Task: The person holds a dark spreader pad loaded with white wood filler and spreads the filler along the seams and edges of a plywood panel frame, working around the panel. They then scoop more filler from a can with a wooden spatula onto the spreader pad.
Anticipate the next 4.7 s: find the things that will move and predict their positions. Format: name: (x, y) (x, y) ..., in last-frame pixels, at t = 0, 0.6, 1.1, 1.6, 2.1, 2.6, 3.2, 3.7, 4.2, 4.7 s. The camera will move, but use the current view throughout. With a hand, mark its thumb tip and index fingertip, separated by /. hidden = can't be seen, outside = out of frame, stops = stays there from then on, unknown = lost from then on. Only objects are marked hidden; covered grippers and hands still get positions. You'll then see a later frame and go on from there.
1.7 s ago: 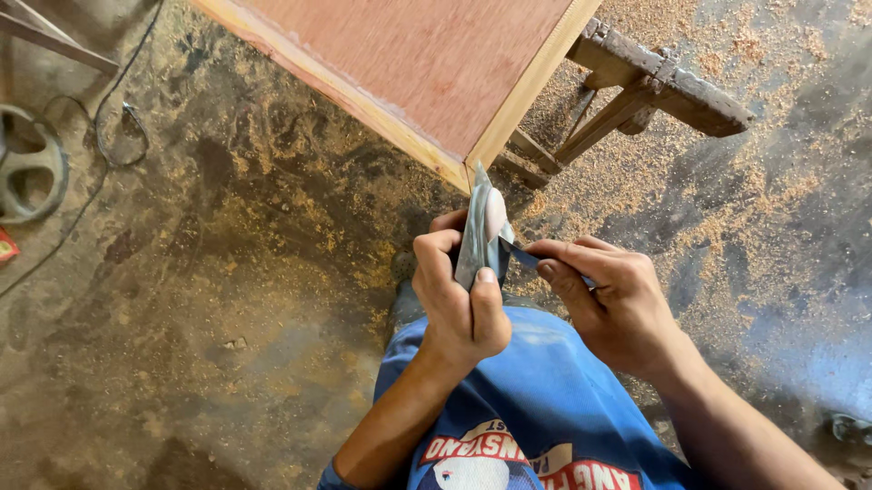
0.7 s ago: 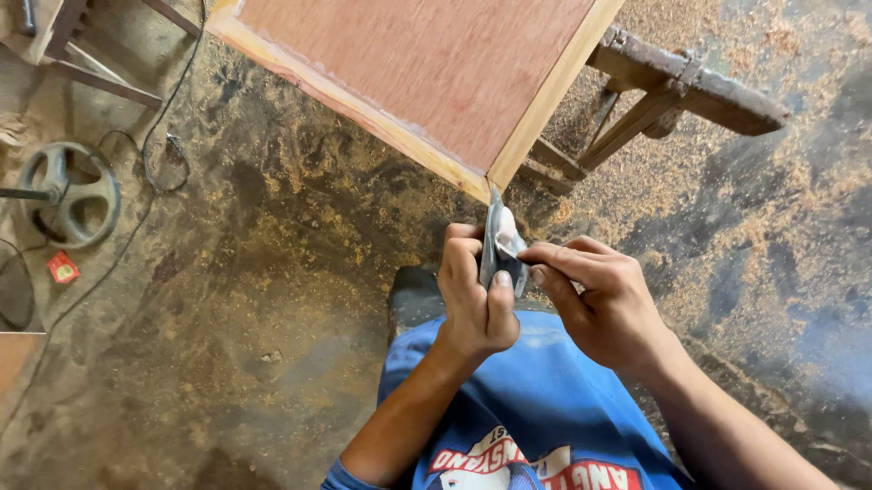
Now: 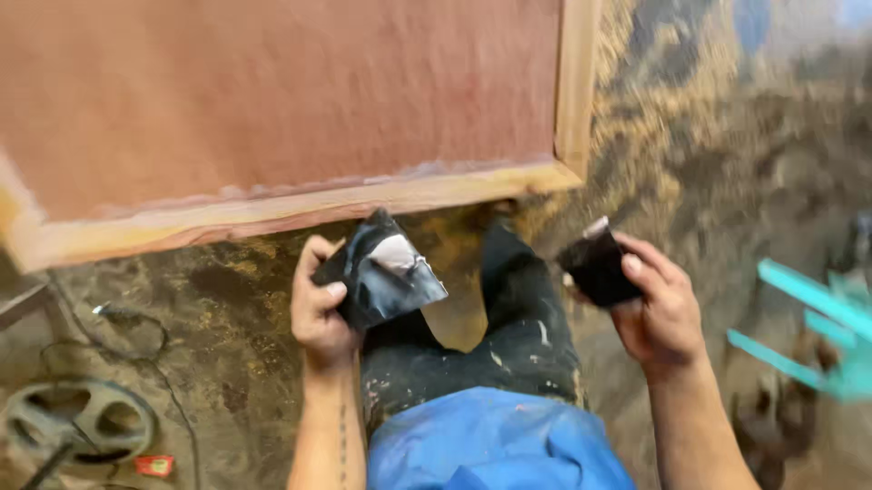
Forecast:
wide gray metal spreader plate: (381, 272) (453, 254) (342, 161) (382, 123) (372, 125) (370, 128) (383, 129) (387, 129) (404, 127) (452, 162)
small black scraper blade: (599, 265) (617, 270) (572, 206) (575, 206) (584, 215) (599, 209) (560, 196) (580, 205) (579, 226) (651, 73)
left hand: (334, 290)/(339, 265) (418, 257)/(438, 228) (289, 144)/(316, 122) (342, 88)/(359, 92) (334, 81)/(353, 90) (334, 85)/(349, 95) (345, 84)/(369, 98) (348, 87)/(377, 96) (364, 86)/(396, 88) (389, 212)/(373, 176)
right hand: (630, 263)/(606, 239) (703, 256)/(636, 235) (564, 213)/(579, 191) (555, 211)/(572, 191) (555, 218)/(566, 197) (562, 225)/(586, 206) (548, 216)/(559, 197) (572, 220)/(582, 197) (576, 234)/(574, 215) (680, 123)/(633, 128)

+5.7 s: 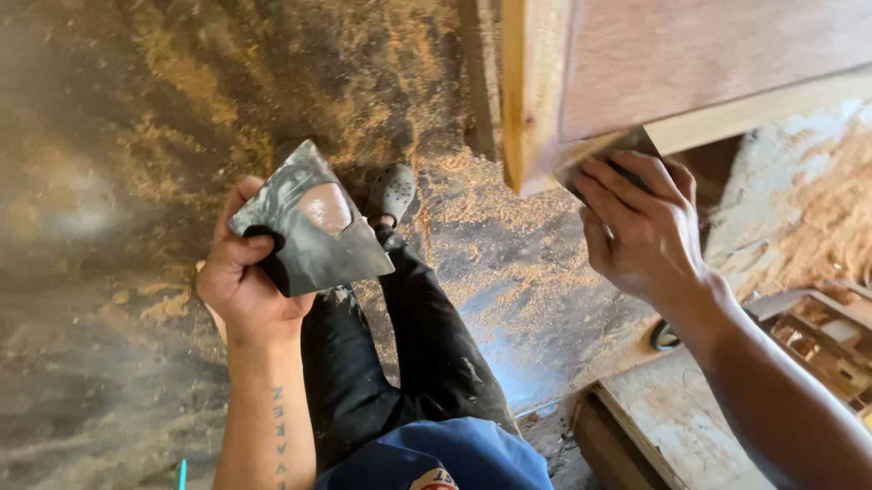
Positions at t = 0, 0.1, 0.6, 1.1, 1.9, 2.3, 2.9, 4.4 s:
wide gray metal spreader plate: (311, 225) (326, 226) (395, 246) (391, 250) (438, 236) (443, 259) (497, 299) (448, 209)
small black scraper blade: (610, 163) (614, 138) (597, 173) (586, 165) (546, 298) (519, 309) (548, 311) (655, 145)
left hand: (256, 243)/(258, 187) (273, 250)/(272, 196) (348, 265)/(357, 208) (343, 272)/(351, 210) (400, 246)/(418, 201) (405, 260)/(422, 211) (476, 285)/(492, 258) (410, 217)/(420, 160)
right hand: (582, 199)/(572, 170) (582, 192)/(579, 159) (578, 198)/(574, 164) (585, 191)/(576, 165) (591, 307)/(560, 262) (502, 336)/(511, 281) (553, 342)/(545, 314) (618, 183)/(615, 148)

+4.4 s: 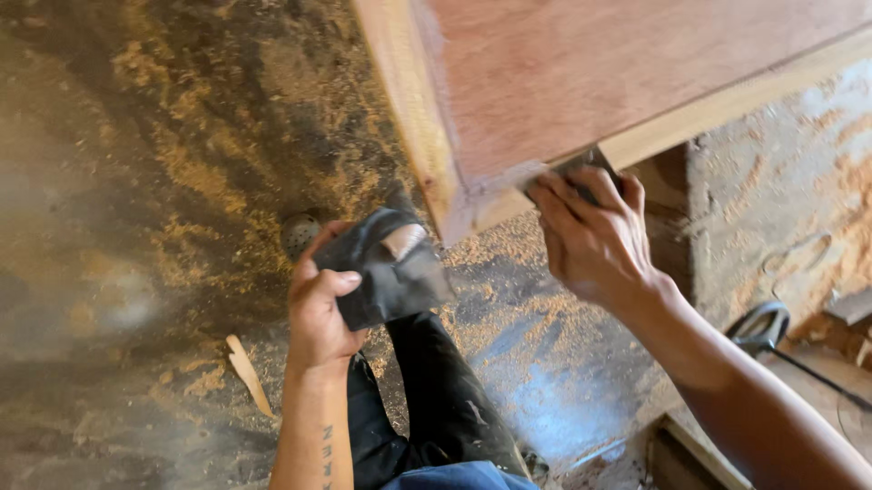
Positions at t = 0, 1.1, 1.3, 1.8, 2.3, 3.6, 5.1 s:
wide gray metal spreader plate: (384, 267) (350, 139) (328, 111) (329, 144) (343, 171) (465, 128) (477, 173)
small black scraper blade: (572, 177) (592, 186) (606, 168) (544, 196) (520, 238) (653, 136) (541, 132)
left hand: (345, 280)/(354, 228) (296, 147)/(330, 94) (262, 111)/(301, 58) (273, 139)/(312, 90) (288, 172)/(320, 120) (419, 141)/(427, 81) (452, 175)/(491, 144)
right hand: (549, 217)/(536, 186) (561, 223)/(552, 187) (572, 217)/(560, 180) (510, 230)/(499, 196) (493, 283)/(474, 248) (613, 176)/(613, 133) (556, 176)/(538, 123)

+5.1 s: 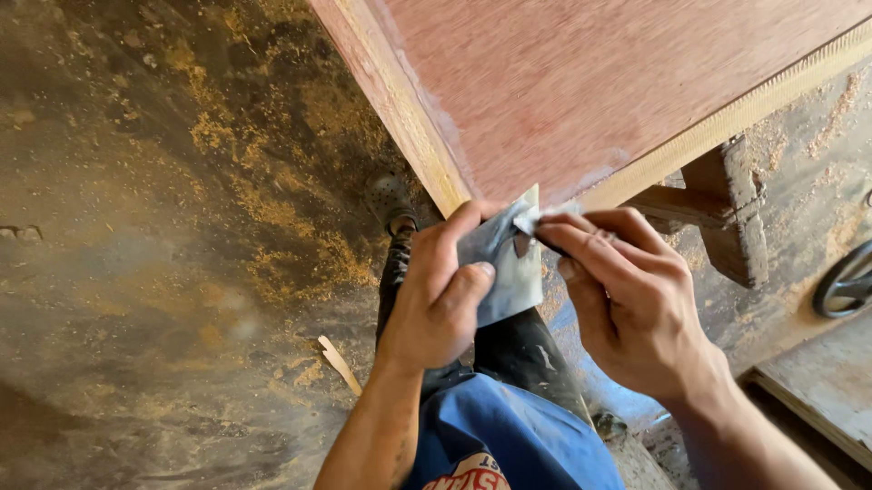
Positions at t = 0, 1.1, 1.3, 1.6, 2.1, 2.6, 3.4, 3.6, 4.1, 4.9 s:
wide gray metal spreader plate: (501, 261) (587, 52) (592, 50) (593, 48) (590, 53) (581, 57) (588, 68) (600, 74) (606, 79) (594, 62)
small black scraper blade: (548, 226) (653, 173) (657, 186) (679, 171) (711, 133) (739, 137) (724, 120) (669, 152) (625, 213) (666, 172)
left hand: (482, 270)/(511, 231) (563, 64)/(579, 27) (563, 61)/(576, 32) (567, 73)/(578, 40) (563, 75)/(567, 38) (558, 80)/(558, 48) (565, 89)/(564, 59) (573, 92)/(581, 62) (579, 94)/(596, 58) (560, 89)/(569, 51)
right hand: (565, 258)/(544, 222) (606, 210)/(609, 185) (613, 214)/(619, 188) (639, 197)/(642, 174) (663, 173)/(669, 147) (698, 165)/(700, 142) (706, 137)/(712, 118) (658, 167)/(664, 152) (600, 230)/(607, 207) (631, 213)/(619, 180)

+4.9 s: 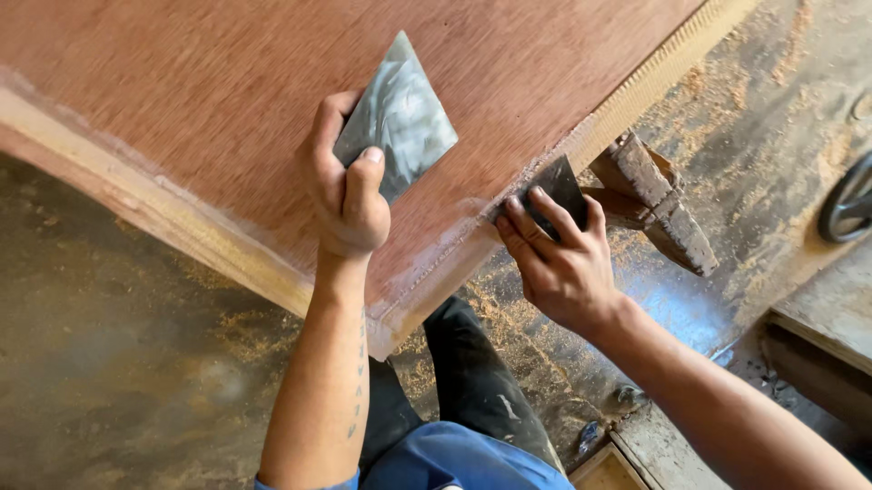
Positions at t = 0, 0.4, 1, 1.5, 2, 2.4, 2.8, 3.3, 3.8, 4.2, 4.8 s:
wide gray metal spreader plate: (398, 120) (403, 121) (381, 195) (472, 277) (497, 312) (509, 336) (456, 227) (388, 143) (386, 142) stops
small black scraper blade: (545, 196) (560, 166) (519, 265) (527, 312) (644, 331) (615, 334) (567, 339) (528, 213) (529, 210) (539, 201) (564, 196)
left hand: (364, 160)/(370, 112) (376, 153)/(381, 109) (341, 203)/(349, 168) (439, 275)/(463, 253) (458, 277)/(483, 263) (483, 292)/(492, 295) (420, 197)/(434, 178) (359, 154)/(372, 126) (356, 151)/(372, 121) (354, 150)/(373, 125) (350, 156)/(366, 119)
right hand: (521, 244)/(495, 215) (558, 188)/(554, 167) (553, 264)/(531, 226) (543, 334)/(538, 290) (653, 313)/(682, 296) (590, 314)/(618, 281) (559, 339)/(577, 303) (541, 243)/(502, 218) (548, 248)/(502, 227) (535, 245)/(494, 220) (572, 231)/(533, 214)

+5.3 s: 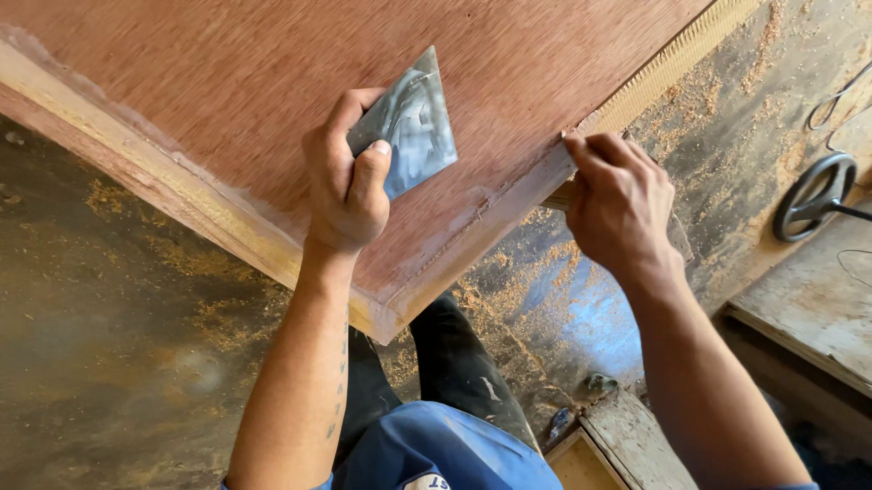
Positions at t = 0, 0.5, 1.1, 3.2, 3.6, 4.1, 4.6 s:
wide gray metal spreader plate: (407, 127) (411, 126) (411, 123) hidden (424, 131) (413, 115) (399, 110)
small black scraper blade: (572, 144) (534, 189) (467, 252) (458, 274) (436, 285) (447, 297) (546, 183)
right hand: (583, 168)/(567, 139) (537, 214)/(522, 189) (476, 277)/(456, 243) (477, 321)/(426, 296) (457, 335)/(406, 308) (454, 343)/(419, 317) (538, 219)/(504, 204)

